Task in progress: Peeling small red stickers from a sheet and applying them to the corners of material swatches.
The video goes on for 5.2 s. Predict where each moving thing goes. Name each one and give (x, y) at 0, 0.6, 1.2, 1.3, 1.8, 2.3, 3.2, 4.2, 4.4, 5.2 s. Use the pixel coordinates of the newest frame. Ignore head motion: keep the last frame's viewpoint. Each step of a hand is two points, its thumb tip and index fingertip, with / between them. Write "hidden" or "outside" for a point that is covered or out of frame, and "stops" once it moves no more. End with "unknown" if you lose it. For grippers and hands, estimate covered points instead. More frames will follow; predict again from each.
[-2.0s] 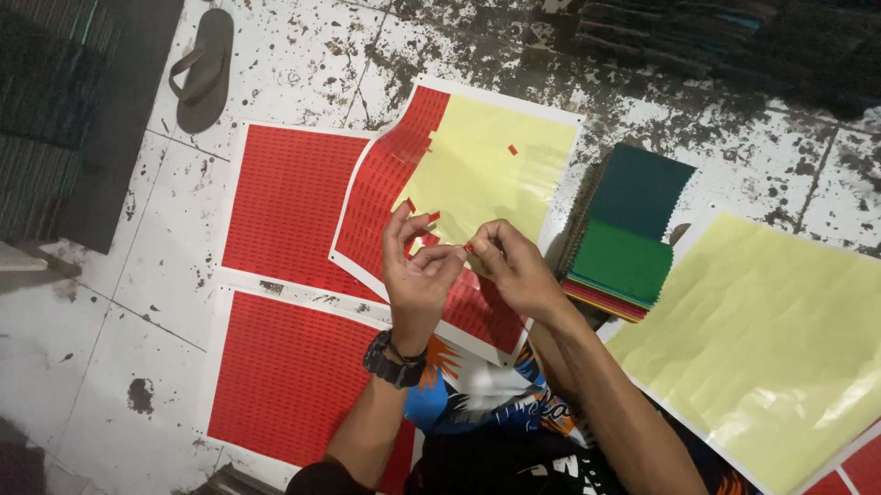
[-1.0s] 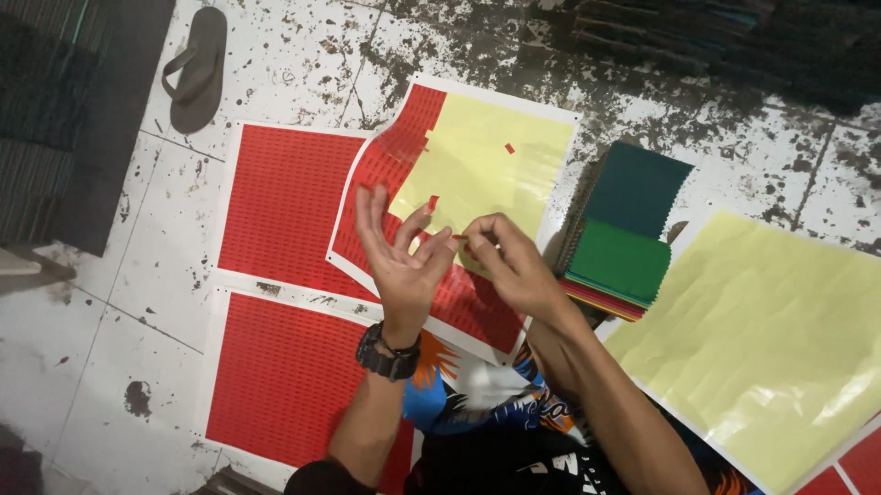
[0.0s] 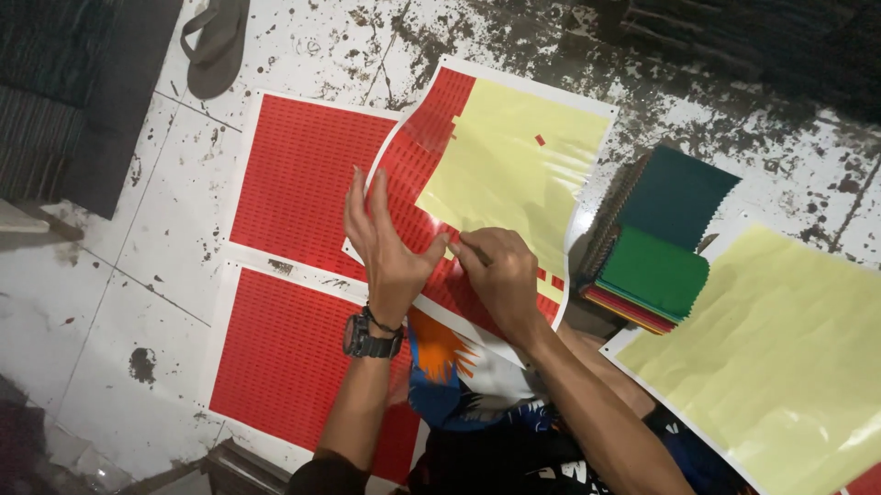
small red sticker: hidden hidden hidden hidden hidden (635, 230) (679, 166) hidden hidden hidden
left hand: (445, 234)/(382, 169) (418, 187)/(399, 150) (439, 235)/(393, 169) (440, 234)/(393, 167) (397, 196)/(408, 150) (617, 202)/(632, 226) (650, 183)/(661, 172) (644, 186)/(655, 167) (645, 188)/(665, 155) (629, 167)/(641, 131)
right hand: (451, 247)/(460, 238) (451, 260)/(458, 252) (452, 242)/(459, 229) (450, 245)/(453, 238) (448, 286)/(458, 272) (652, 232)/(651, 218) (691, 176)/(682, 174) (680, 169)/(685, 150) (682, 164)/(684, 164) (673, 177)/(666, 163)

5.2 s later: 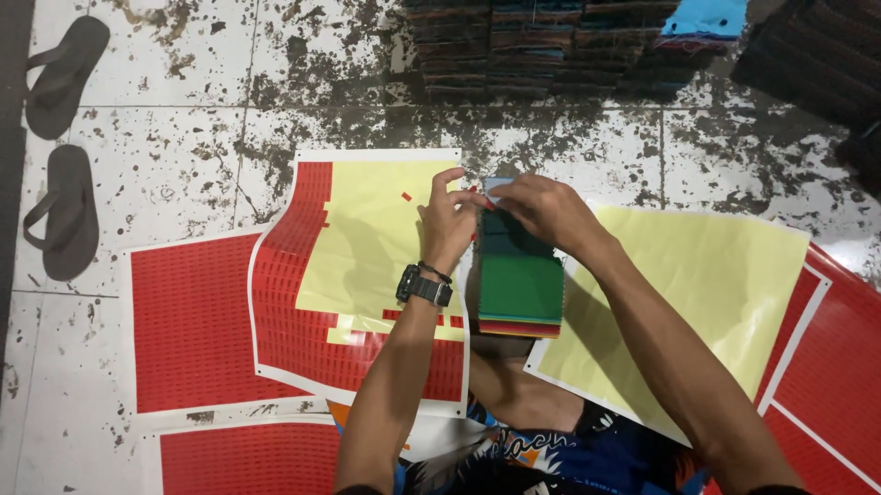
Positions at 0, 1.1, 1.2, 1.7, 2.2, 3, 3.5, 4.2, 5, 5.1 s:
small red sticker: hidden hidden hidden hidden hidden hidden (467, 187) (498, 196) stops
small red sticker: hidden hidden hidden hidden hidden hidden (452, 233) (470, 236) hidden hidden
left hand: (467, 207)/(463, 174) (478, 199)/(469, 167) (473, 195)/(461, 171) (487, 208)/(481, 207) (481, 212)/(490, 199) (461, 208)/(470, 177) (447, 207)/(448, 163) (480, 203)/(476, 166) (489, 197)/(489, 198) (492, 200)/(490, 198)
right hand: (502, 204)/(490, 195) (504, 197)/(503, 194) (507, 191)/(506, 192) (501, 190)/(505, 191) (502, 199)/(508, 195) (528, 225)/(523, 203) (520, 197)/(512, 187) (501, 193)/(500, 192) (500, 205)/(499, 200) (501, 200)/(502, 199)

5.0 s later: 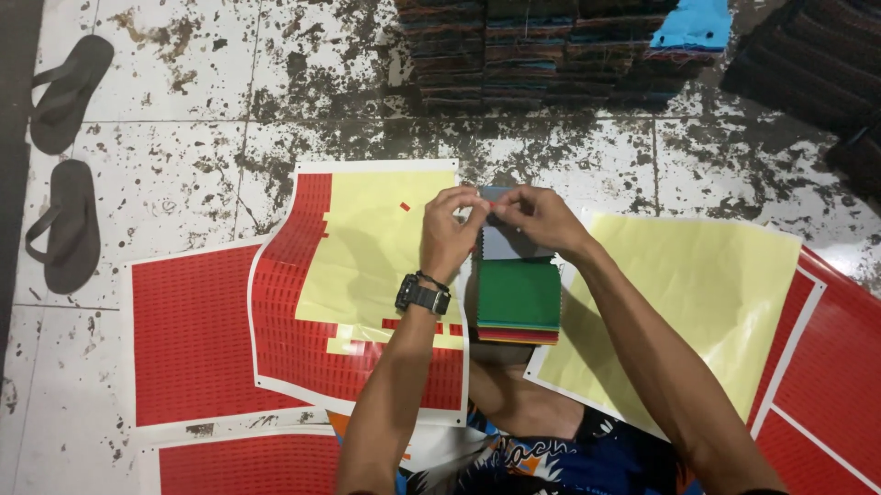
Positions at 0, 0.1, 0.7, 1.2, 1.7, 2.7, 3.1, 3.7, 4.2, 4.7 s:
left hand: (486, 206)/(486, 207) (489, 208)/(487, 206) (486, 219)/(482, 209) (482, 221)/(486, 207) (485, 225)/(492, 207) (463, 196)/(460, 171) (486, 207)/(480, 192) (489, 218)/(488, 204) (488, 218)/(490, 205) (484, 221)/(485, 197)
right hand: (497, 213)/(496, 208) (498, 209)/(499, 208) (494, 197)/(501, 202) (508, 202)/(511, 179) (511, 191)/(515, 193) (500, 213)/(497, 212) (504, 206)/(501, 207) (499, 204)/(501, 205) (514, 199)/(512, 194) (511, 193)/(515, 192)

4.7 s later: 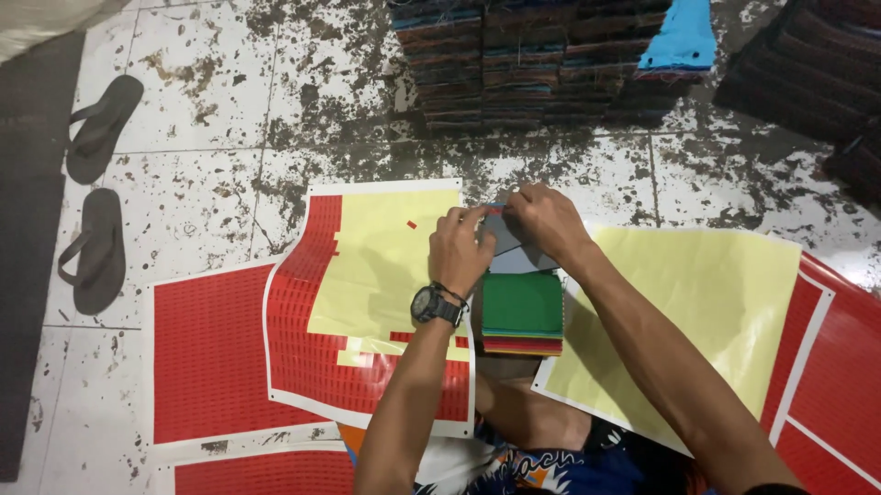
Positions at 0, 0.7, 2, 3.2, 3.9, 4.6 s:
small red sticker: hidden hidden hidden hidden (491, 242) (498, 213)
left hand: (486, 236)/(487, 213) (491, 193)/(496, 186) (492, 235)/(493, 222) (480, 176)/(496, 170) (466, 189)/(467, 183) (490, 236)/(488, 221)
right hand: (511, 208)/(516, 207) (498, 246)/(493, 241) (510, 220)/(510, 213) (500, 239)/(494, 232) (499, 246)/(495, 243) (503, 218)/(511, 222)

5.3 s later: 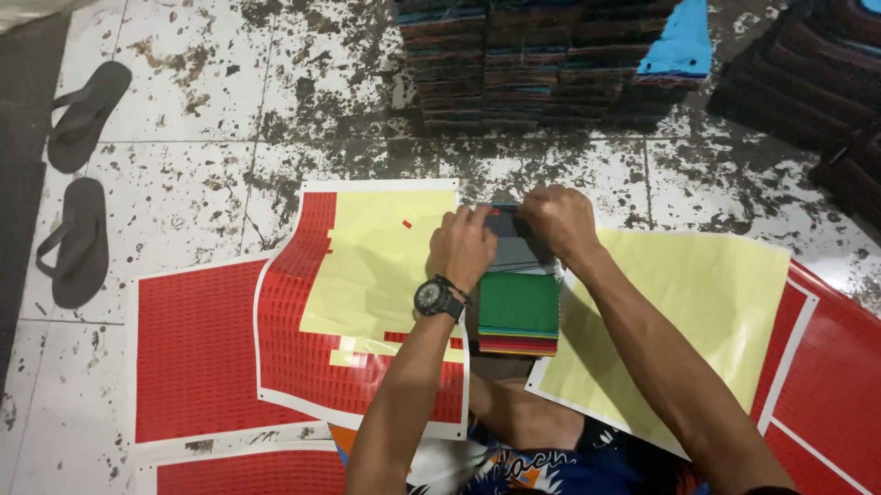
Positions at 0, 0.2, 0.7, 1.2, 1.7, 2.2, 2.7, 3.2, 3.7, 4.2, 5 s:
fabric swatch book: (519, 278) (518, 276) (517, 275) (517, 275) (516, 275) (511, 278) (510, 278) (515, 275) (509, 285) stops
left hand: (485, 233)/(487, 212) (491, 228)/(491, 192) (492, 231)/(492, 218) (481, 251)/(490, 200) (489, 235)/(482, 196) (491, 232)/(504, 237) (498, 250)/(508, 241) (467, 223)/(472, 210) (360, 277)/(370, 259) (334, 376)/(308, 350) (351, 370)/(334, 346)
right hand: (523, 205)/(531, 212) (521, 220)/(525, 224) (532, 274)/(512, 221) (531, 245)/(507, 201) (520, 225)/(514, 203) (533, 287)/(527, 271) (526, 327)/(522, 317) (519, 246)/(510, 239) (506, 259)/(490, 248) (337, 357)/(339, 335) (350, 351)/(350, 345)

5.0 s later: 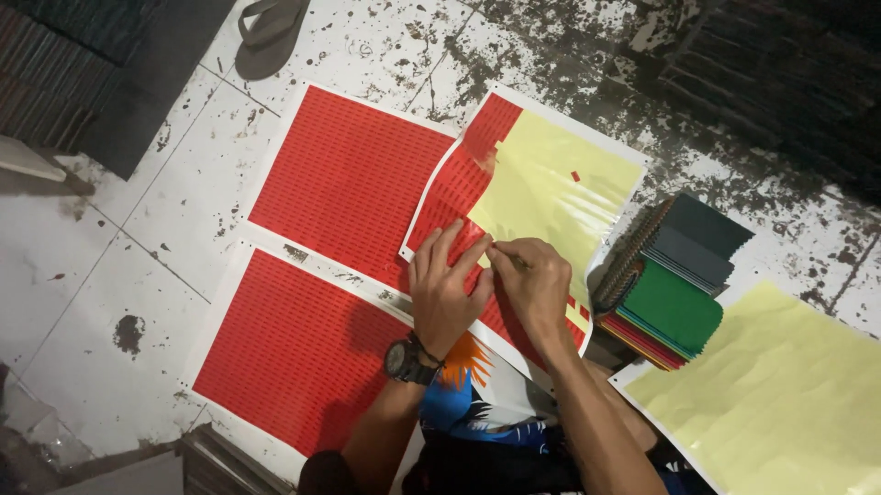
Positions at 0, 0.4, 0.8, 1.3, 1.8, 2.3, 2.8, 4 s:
left hand: (487, 270)/(489, 240) (490, 263)/(484, 249) (482, 267)/(482, 252) (525, 282)/(524, 269) (497, 258)/(504, 247) (459, 263)/(469, 255) (484, 264)/(480, 244) (482, 251)/(458, 224)
right hand: (491, 253)/(495, 247) (496, 271)/(497, 251) (540, 247)/(524, 221) (576, 238)/(540, 219) (522, 252)/(512, 235) (474, 254)/(465, 240) (501, 234)/(492, 241) (491, 270)/(487, 244)

